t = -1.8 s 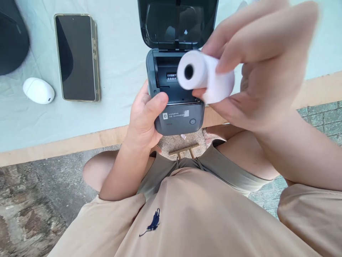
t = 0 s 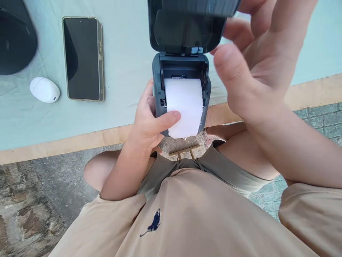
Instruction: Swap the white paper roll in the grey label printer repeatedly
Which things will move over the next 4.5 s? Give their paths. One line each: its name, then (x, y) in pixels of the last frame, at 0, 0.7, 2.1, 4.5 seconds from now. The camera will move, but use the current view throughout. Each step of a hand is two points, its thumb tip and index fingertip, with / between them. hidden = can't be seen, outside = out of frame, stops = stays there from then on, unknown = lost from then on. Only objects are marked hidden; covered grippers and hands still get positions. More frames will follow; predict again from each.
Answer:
white paper roll with narrow core: (183, 93) (185, 122) (185, 125) (252, 29)
left hand: (178, 118)/(170, 76) (181, 120)/(171, 85) (154, 90)/(180, 72) (156, 81)/(176, 68)
right hand: (218, 50)/outside (192, 101)/(183, 67) unknown

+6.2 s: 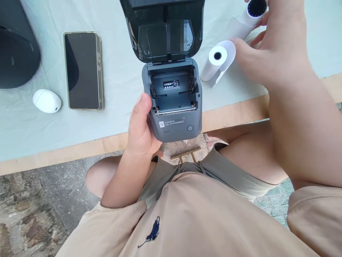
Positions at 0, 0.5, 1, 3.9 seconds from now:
white paper roll with wide ribbed core: (248, 19) hidden hidden (181, 133)
left hand: (145, 90)/(169, 91) (142, 89)/(167, 91) (165, 100)/(166, 84) (142, 84)/(173, 86)

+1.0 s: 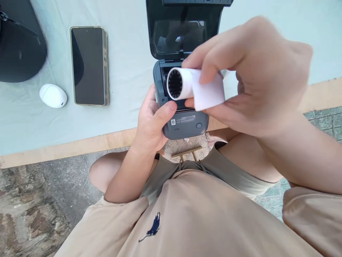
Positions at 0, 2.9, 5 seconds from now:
left hand: (173, 98)/(174, 81) (151, 80)/(181, 83) (164, 86)/(186, 80)

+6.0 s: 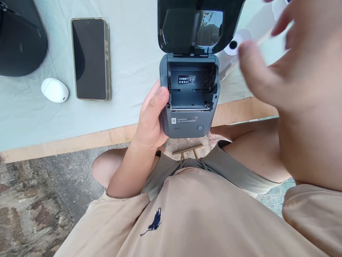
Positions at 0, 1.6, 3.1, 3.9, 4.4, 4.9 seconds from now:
white paper roll with narrow core: (231, 50) (211, 75) (192, 94) (192, 118) (193, 120) (195, 121)
left hand: (166, 76)/(188, 65) (165, 82)/(184, 70) (186, 113)/(175, 72) (186, 118)/(174, 68) (186, 121)/(175, 70) (185, 129)/(174, 70)
right hand: (242, 45)/(251, 3) (213, 89)/(201, 58) unknown

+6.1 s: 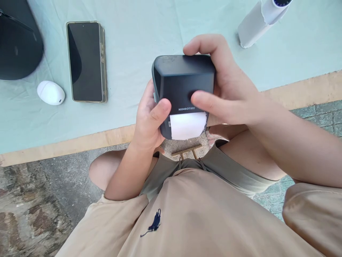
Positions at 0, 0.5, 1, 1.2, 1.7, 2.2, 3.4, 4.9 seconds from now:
white paper roll with narrow core: (188, 125) (188, 125) (183, 122) (185, 91) (187, 94) hidden (220, 62) (220, 62)
left hand: (163, 86)/(177, 67) (143, 76)/(175, 73) (143, 74)/(177, 75) (155, 78)/(179, 69) (167, 83)/(181, 70) (149, 79)/(175, 70) (155, 81)/(176, 67) (167, 81)/(177, 69)
right hand: (194, 94)/(181, 57) (206, 76)/(183, 53) (198, 109)/(184, 48) unknown

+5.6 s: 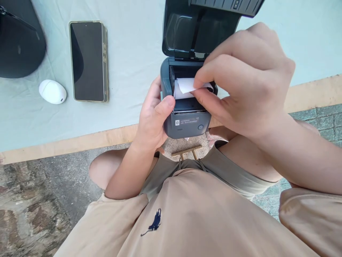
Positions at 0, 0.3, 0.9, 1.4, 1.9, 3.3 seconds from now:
white paper roll with wide ribbed core: (188, 89) (180, 96) (187, 97) (189, 115) (187, 128) (192, 94)
left hand: (174, 88)/(181, 80) (162, 87)/(173, 77) (183, 107)/(174, 80) (182, 114)/(169, 80) (165, 102)/(177, 79) (165, 88)/(181, 76)
right hand: (199, 71)/(201, 87) (187, 113)/(188, 112) unknown

